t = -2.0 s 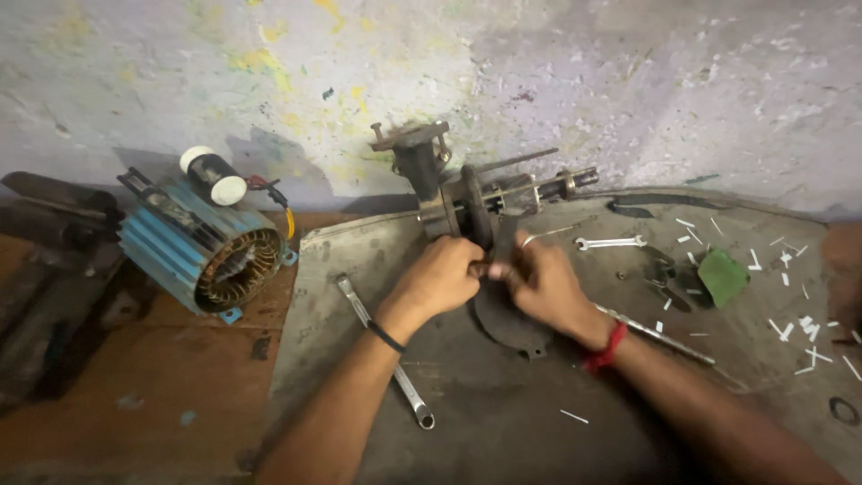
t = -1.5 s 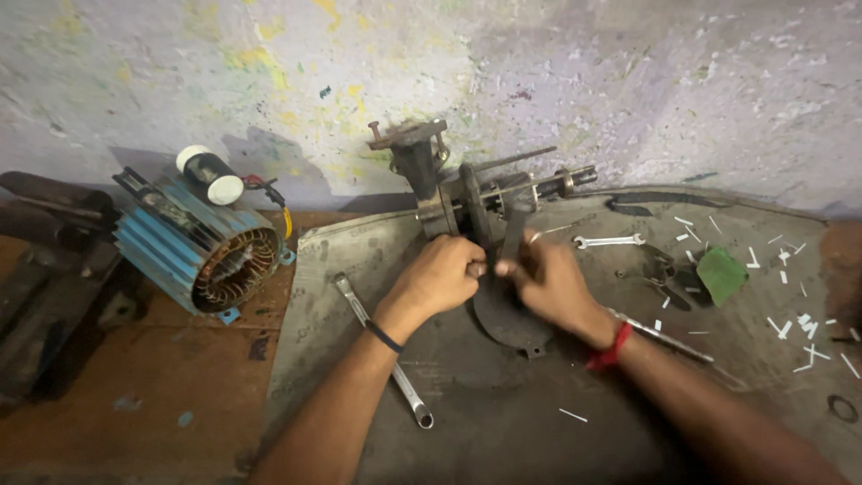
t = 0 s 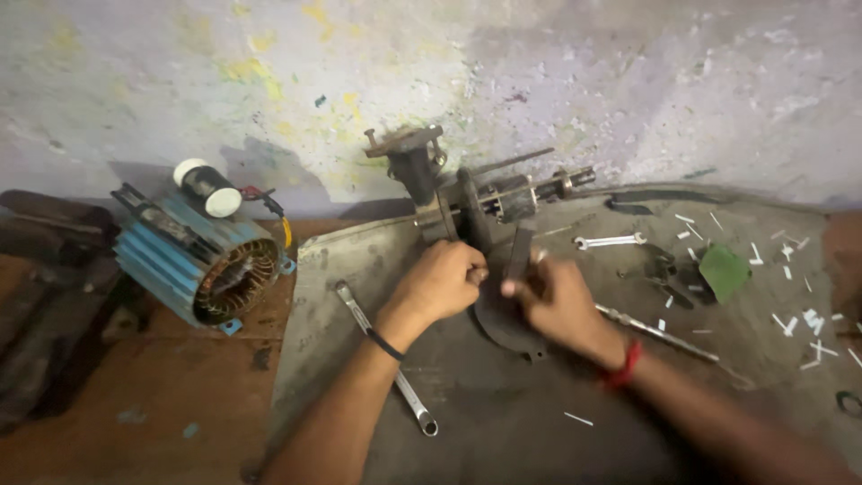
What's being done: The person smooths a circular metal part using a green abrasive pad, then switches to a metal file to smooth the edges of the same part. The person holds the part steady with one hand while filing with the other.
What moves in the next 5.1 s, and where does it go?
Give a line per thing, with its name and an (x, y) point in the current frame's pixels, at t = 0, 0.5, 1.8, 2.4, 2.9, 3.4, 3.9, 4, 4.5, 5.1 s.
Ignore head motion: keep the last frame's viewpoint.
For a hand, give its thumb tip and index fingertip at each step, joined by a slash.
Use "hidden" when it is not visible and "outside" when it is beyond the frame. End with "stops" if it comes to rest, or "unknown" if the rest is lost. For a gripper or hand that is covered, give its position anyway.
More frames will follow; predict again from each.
flat metal file: (520, 253) (521, 254) (501, 255) (501, 260) (504, 266) (501, 268) (534, 251) (514, 287) (522, 286) (576, 232)
left hand: (478, 274)/(480, 271) (481, 274)/(481, 272) (474, 273)/(475, 275) (474, 275)/(473, 277) (478, 273)/(476, 273) (479, 273)/(477, 272) (479, 275)/(476, 275) (478, 276)/(478, 273) (492, 286)/(481, 274) (492, 357)/(488, 256)
right hand: (509, 274)/(518, 260) (510, 283)/(517, 268) (495, 276)/(508, 263) (494, 278)/(503, 261) (496, 285)/(496, 258) (498, 299)/(505, 274) (508, 294)/(521, 282) (509, 306)/(518, 292) (509, 324)/(512, 309) (558, 257)/(564, 247)

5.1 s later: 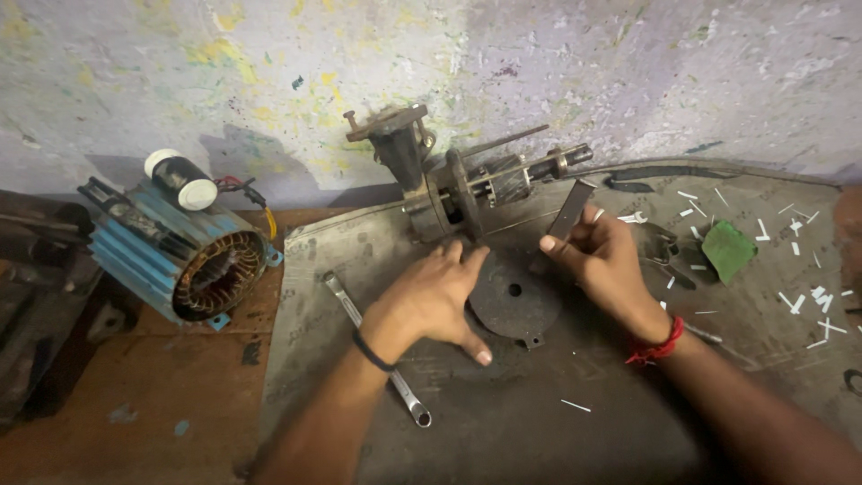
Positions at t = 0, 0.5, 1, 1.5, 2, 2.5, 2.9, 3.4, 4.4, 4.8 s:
flat metal file: (567, 217) (568, 212) (523, 235) (523, 224) (516, 215) (505, 223) (499, 238) (508, 222) (568, 232) (573, 242)
left hand: (485, 347)/(478, 245) (490, 354)/(477, 245) (480, 273)/(481, 251) (465, 268)/(477, 254) (463, 270)/(475, 255) (462, 270)/(473, 257) (462, 271)/(470, 259) (462, 272)/(472, 258) (480, 325)/(478, 260) (450, 293)/(470, 267)
right hand: (549, 244)/(555, 233) (547, 235)/(551, 220) (514, 249)/(525, 238) (501, 249)/(525, 253) (495, 248)/(514, 245) (492, 253)/(512, 248) (490, 255)/(515, 254) (488, 251)/(515, 252) (567, 256)/(574, 240) (516, 325)/(511, 247)

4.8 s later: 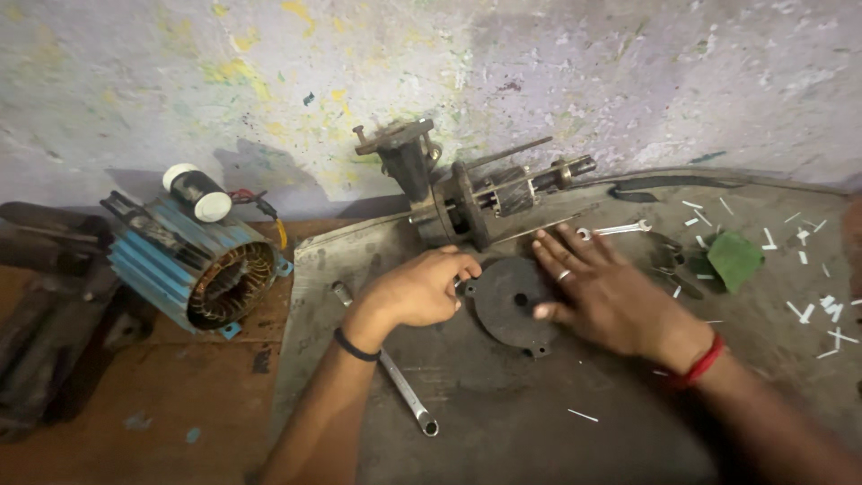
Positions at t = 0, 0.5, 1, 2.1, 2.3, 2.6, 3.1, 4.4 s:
flat metal file: (576, 250) (584, 264) (584, 264) (569, 244) (595, 248) (607, 231) (594, 247) (547, 248)
dark circular metal plate: (516, 303) (514, 286) (510, 280) (517, 320) (519, 320) (523, 319) (531, 306) (524, 306)
left hand: (455, 300)/(475, 275) (453, 297)/(472, 275) (454, 292)/(471, 274) (495, 300)/(483, 274) (501, 295)/(496, 274) (507, 327)/(502, 267) (524, 364)/(527, 241) (515, 355)/(509, 240)
right hand: (520, 332)/(515, 254) (526, 402)/(495, 313) (534, 417)/(486, 353) (590, 271)/(597, 260) (598, 246)/(595, 249) (621, 211)/(627, 222) (604, 235)/(581, 218) (538, 273)/(552, 279)

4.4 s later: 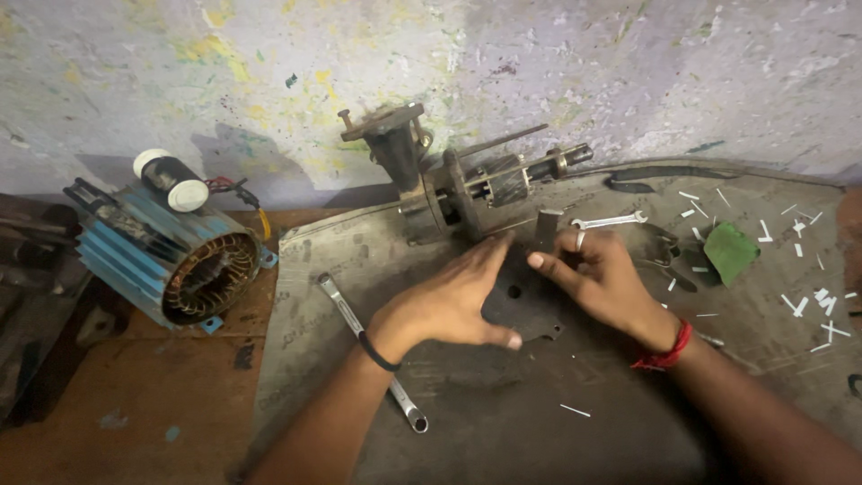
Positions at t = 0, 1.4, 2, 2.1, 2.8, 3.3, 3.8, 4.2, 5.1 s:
flat metal file: (544, 238) (538, 229) (537, 220) (528, 232) (536, 239) (544, 231) (550, 224) (533, 242) (534, 242)
left hand: (510, 347)/(505, 230) (501, 333)/(504, 233) stops
right hand: (535, 264)/(548, 270) (529, 265)/(543, 251) (523, 264)/(531, 249) (524, 265)/(531, 248) (536, 269)/(544, 258) (538, 267)/(550, 258) (539, 268)/(553, 262) (531, 275)/(545, 264) (530, 277)/(547, 269)

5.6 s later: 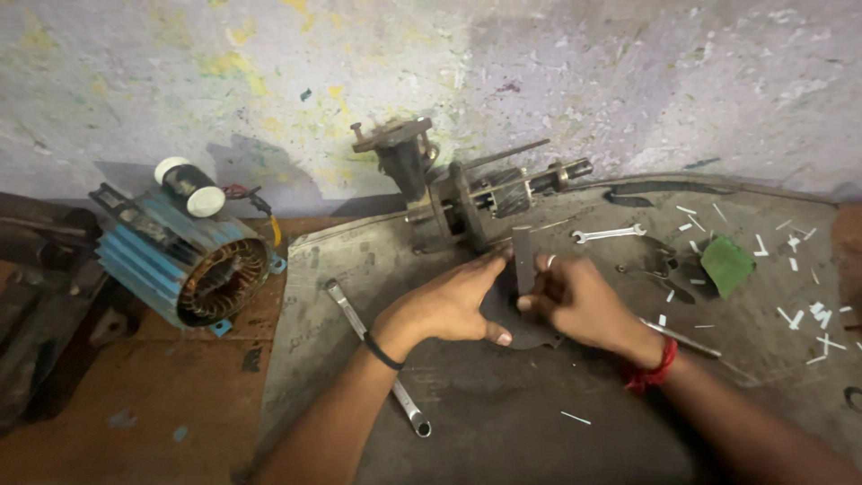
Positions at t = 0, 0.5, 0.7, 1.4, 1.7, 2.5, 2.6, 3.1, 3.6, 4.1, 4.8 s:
flat metal file: (524, 264) (528, 264) (520, 269) (539, 229) (536, 226) (535, 234) (530, 241) (541, 226) (539, 223) (525, 242) (524, 239)
left hand: (505, 341)/(507, 244) (506, 343)/(506, 245) (504, 342)/(504, 244) (487, 346)/(500, 245) stops
right hand: (525, 292)/(537, 280) (522, 293)/(530, 279) (520, 298)/(536, 287) (518, 273)/(527, 265) (518, 273)/(529, 264) (526, 272)/(531, 257) (526, 270)/(533, 256) (521, 270)/(528, 258) (519, 267)/(524, 254) (515, 277)/(516, 264) (514, 277)/(522, 261)

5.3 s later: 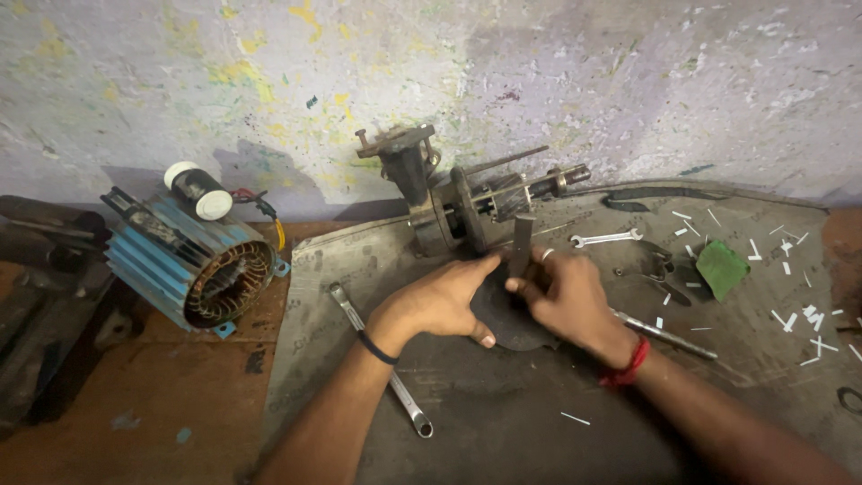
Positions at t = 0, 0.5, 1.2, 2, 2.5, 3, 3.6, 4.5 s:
flat metal file: (520, 251) (515, 252) (514, 254) (505, 249) (513, 240) (498, 249) (494, 248) (490, 260)
left hand: (488, 344)/(492, 254) (487, 345)/(492, 255) (488, 344)/(495, 259) (486, 342)/(498, 259) (472, 316)/(495, 257) (469, 249)/(490, 257) (448, 206)/(512, 263) (454, 210)/(512, 266)
right hand: (511, 284)/(523, 271) (509, 288)/(516, 268) (506, 292)/(523, 281) (508, 282)/(519, 273) (503, 274)/(515, 262) (495, 283)/(512, 266) (485, 291)/(501, 279) (483, 294)/(506, 286)

